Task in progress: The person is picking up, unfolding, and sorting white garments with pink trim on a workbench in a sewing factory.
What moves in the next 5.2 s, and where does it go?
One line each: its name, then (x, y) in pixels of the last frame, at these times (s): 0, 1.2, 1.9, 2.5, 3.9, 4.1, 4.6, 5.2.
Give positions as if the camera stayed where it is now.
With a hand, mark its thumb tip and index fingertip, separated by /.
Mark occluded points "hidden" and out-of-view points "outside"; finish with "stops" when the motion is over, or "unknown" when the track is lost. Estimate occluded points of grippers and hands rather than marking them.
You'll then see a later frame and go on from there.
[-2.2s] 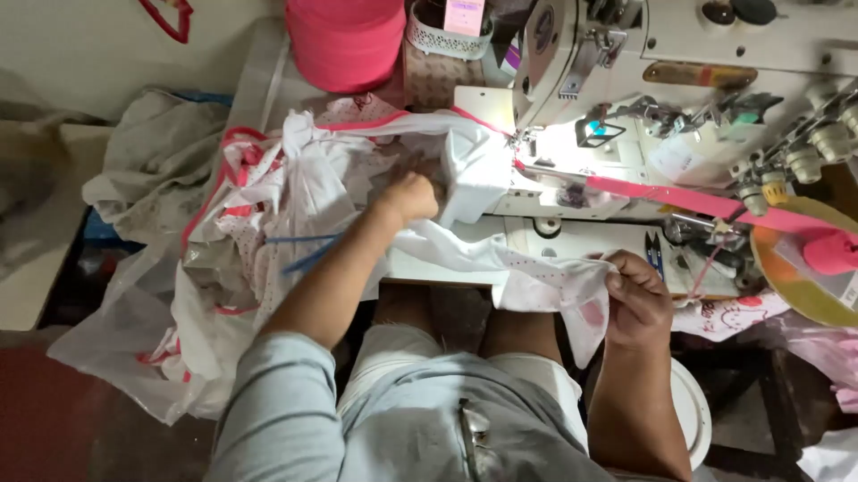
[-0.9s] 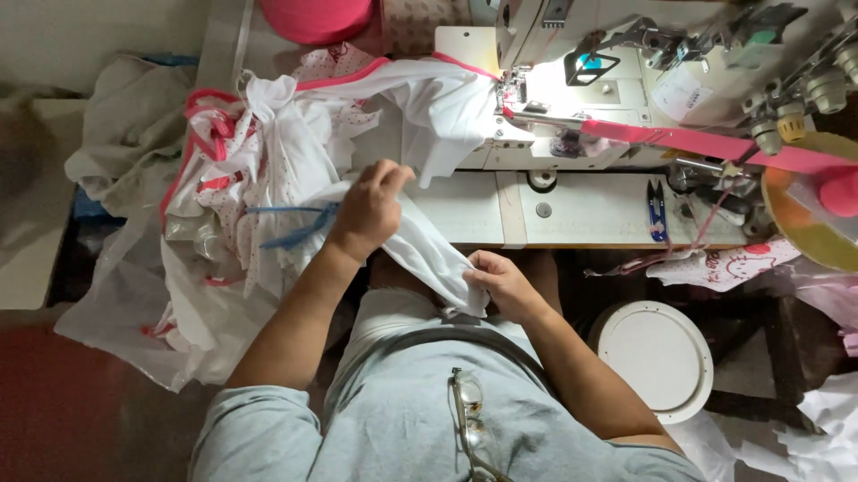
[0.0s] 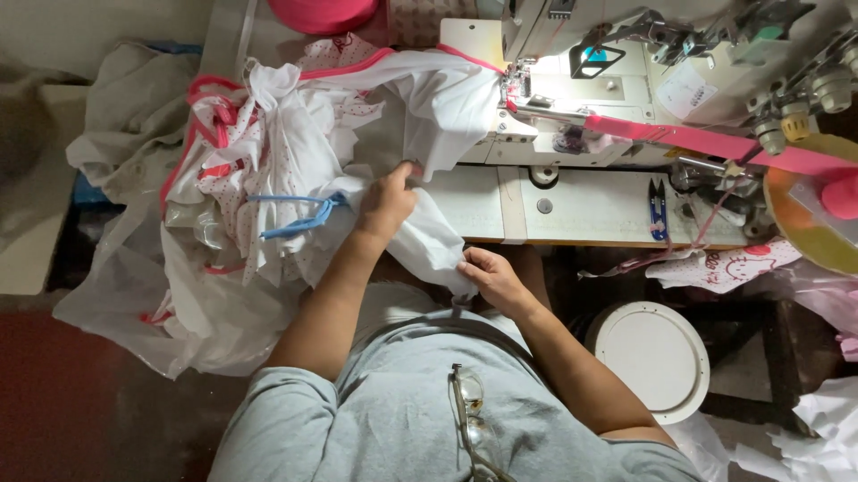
white printed garment with pink trim: (422, 241) (464, 192) (478, 186) (472, 127) (468, 129) (467, 149) (456, 127) (461, 72)
white printed garment with pink trim: (442, 100) (468, 51) outside stops
left hand: (409, 189)/(418, 174) (473, 95)/(475, 102) (505, 128)/(512, 95) (406, 156)/(396, 150) (435, 233)/(455, 223) (418, 216)/(435, 199) (440, 81)/(441, 82) (464, 92)/(484, 75)
right hand: (456, 265)/(458, 271) (504, 207)/(499, 213) (526, 215)/(523, 222) (520, 203)/(518, 210) (502, 162)/(498, 173) (517, 183)/(508, 192) (509, 168)/(506, 175) (510, 145)/(511, 129)

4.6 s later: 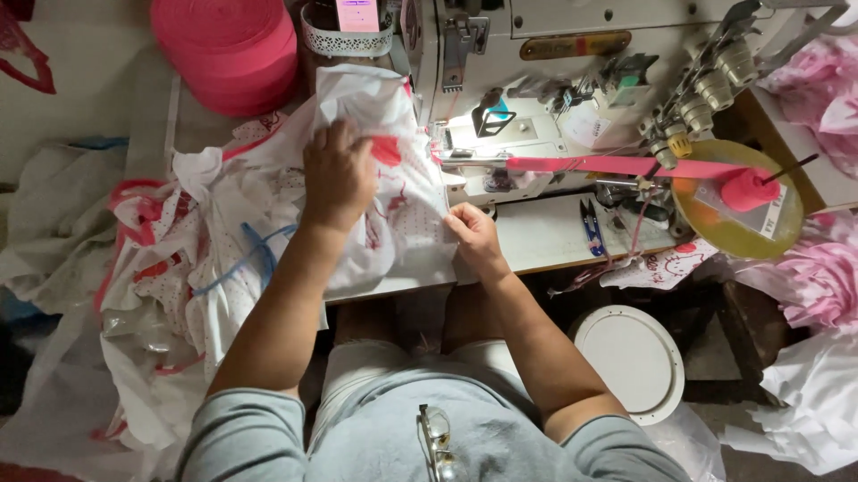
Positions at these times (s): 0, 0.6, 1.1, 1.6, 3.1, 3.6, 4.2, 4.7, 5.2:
white printed garment with pink trim: (389, 187) (385, 136) (379, 109) (403, 287) (384, 258) (409, 257) (407, 265) (409, 260) (402, 219)
left hand: (364, 151)/(365, 151) (392, 152)/(408, 134) (364, 121)/(397, 97) (402, 228)/(399, 202) (402, 203)/(411, 178) (416, 208)/(425, 190) (432, 209)/(431, 176) (429, 189)/(433, 167) (396, 146)/(409, 117)
right hand: (447, 215)/(446, 222) (443, 196)/(441, 181) (439, 196)/(433, 176) (426, 252)/(399, 258) (440, 260)/(437, 259) (453, 260)/(439, 242) (427, 227)/(429, 158) (470, 241)/(467, 241) (451, 255)/(444, 256)

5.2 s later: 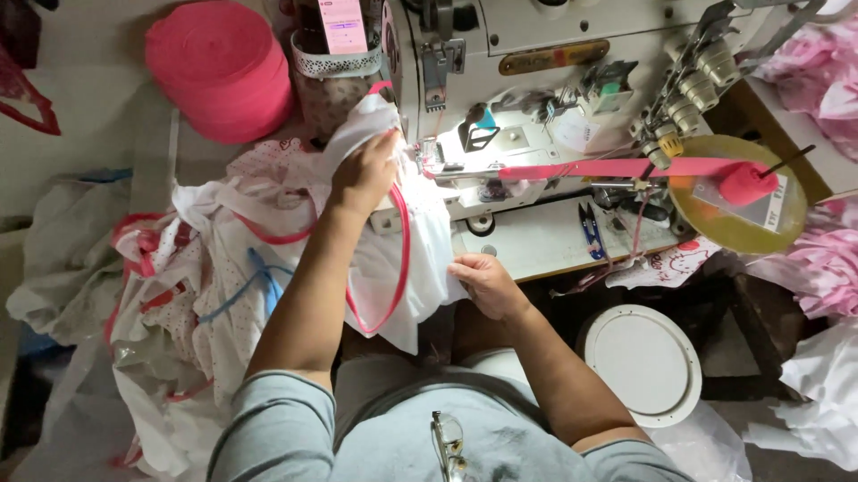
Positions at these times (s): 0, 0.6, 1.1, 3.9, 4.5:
white printed garment with pink trim: (399, 234) (391, 200) (373, 165) (300, 194) (300, 194)
white printed fabric piece: hidden hidden hidden (11, 226) (304, 456)
left hand: (389, 162)/(400, 133) (389, 267)/(397, 247) (361, 169)/(372, 158) unknown
right hand: (450, 267)/(443, 268) (444, 234)/(443, 204) (436, 202)/(425, 187) (277, 153)/(294, 89) (383, 322)/(394, 310)

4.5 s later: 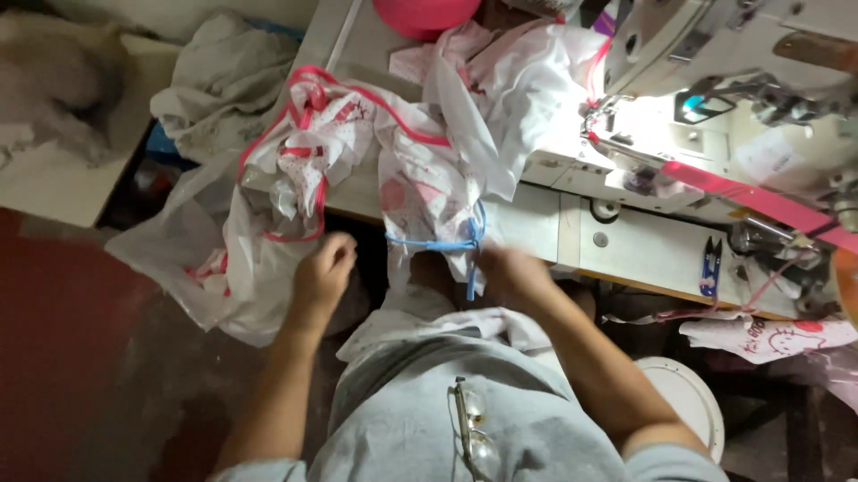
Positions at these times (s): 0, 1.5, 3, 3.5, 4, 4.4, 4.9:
blue fabric tie: (463, 245) (463, 245) (437, 122) (425, 211) stops
white printed fabric piece: hidden hidden (657, 84) (463, 133) (387, 317) (431, 333) hidden
white printed fabric piece: hidden hidden hidden hidden (456, 209) (599, 178) (542, 328)
left hand: (356, 262)/(354, 256) (306, 298)/(300, 288) (418, 135)/(411, 129) (406, 130)/(414, 75) (322, 348)/(315, 352) (486, 244)/(490, 187) (377, 266)/(387, 245)
right hand: (473, 267)/(487, 261) (472, 275)/(480, 275) outside (549, 227)/(550, 177) (462, 169)/(474, 158) (655, 80)/(635, 86) (728, 286)/(753, 282)

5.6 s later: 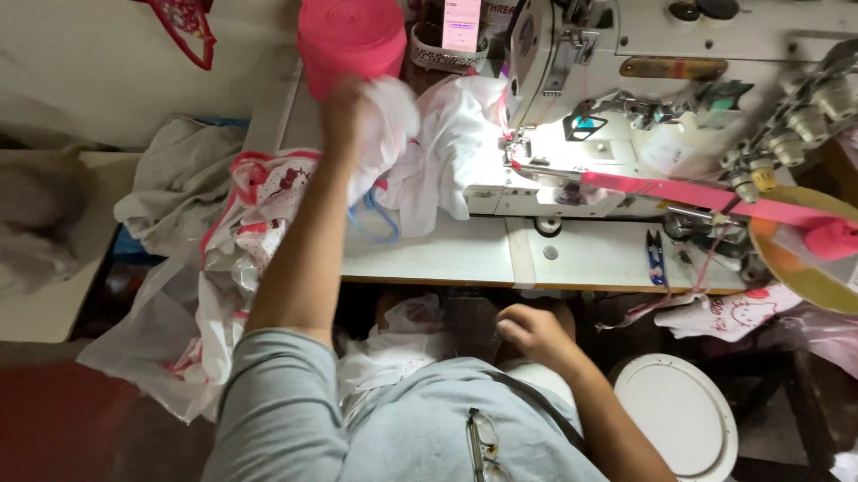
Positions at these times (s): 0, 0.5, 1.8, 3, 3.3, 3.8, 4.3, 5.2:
blue fabric tie: (373, 221) hidden (761, 469) hidden hidden hidden hidden hidden
white printed fabric piece: (385, 127) (418, 248) (554, 348) (557, 286) (512, 287) (549, 259) (489, 242) (491, 247)
left hand: (365, 110)/(366, 93) (384, 182)/(390, 159) (418, 331)/(434, 319) (442, 245)/(440, 237) (503, 266)/(504, 255) (477, 282)/(485, 276) (372, 180)/(379, 161) (375, 217)/(371, 208)
right hand: (499, 324)/(496, 319) (474, 224)/(472, 226) (729, 476)/(720, 476) (559, 264)/(556, 272) (504, 279)/(514, 235) (590, 228)/(573, 204) (585, 252)/(573, 226) (617, 250)/(612, 234)

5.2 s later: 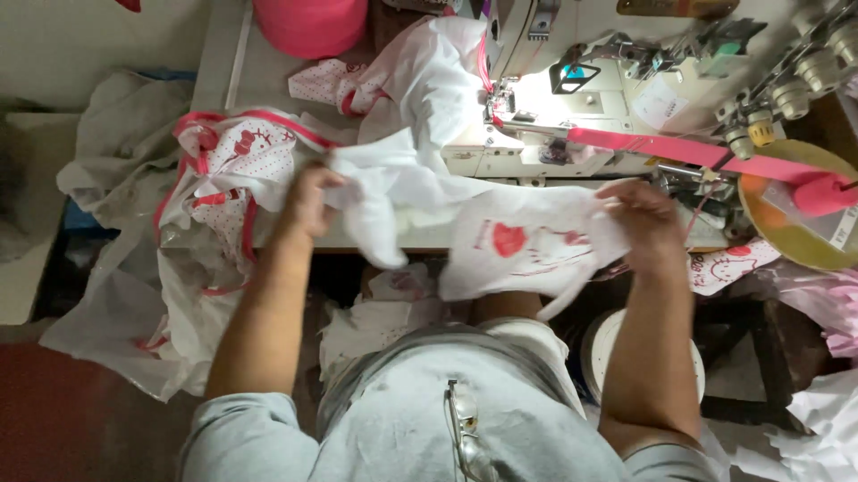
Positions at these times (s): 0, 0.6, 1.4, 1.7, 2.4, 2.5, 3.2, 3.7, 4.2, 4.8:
white printed fabric piece: (469, 221) (435, 225) (445, 230) (389, 188) (389, 222) (384, 215) (391, 241) (439, 202) (451, 213) (453, 186)
left hand: (348, 180)/(343, 169) (366, 212)/(370, 191) (358, 237)/(363, 234) (290, 130)/(295, 146) (341, 199)/(341, 199) (332, 175)/(328, 177) (368, 207)/(367, 202) (455, 114)/(466, 100) (489, 148)/(494, 123) (428, 204)/(438, 185)
right hand: (604, 212)/(600, 194) (474, 223)/(481, 203) (525, 177)/(521, 166) (515, 195)/(508, 197) (446, 233)/(452, 202) (444, 234)/(442, 208) (444, 257)/(431, 241) (488, 193)/(484, 199) (520, 236)/(516, 239) (518, 222)/(519, 232)

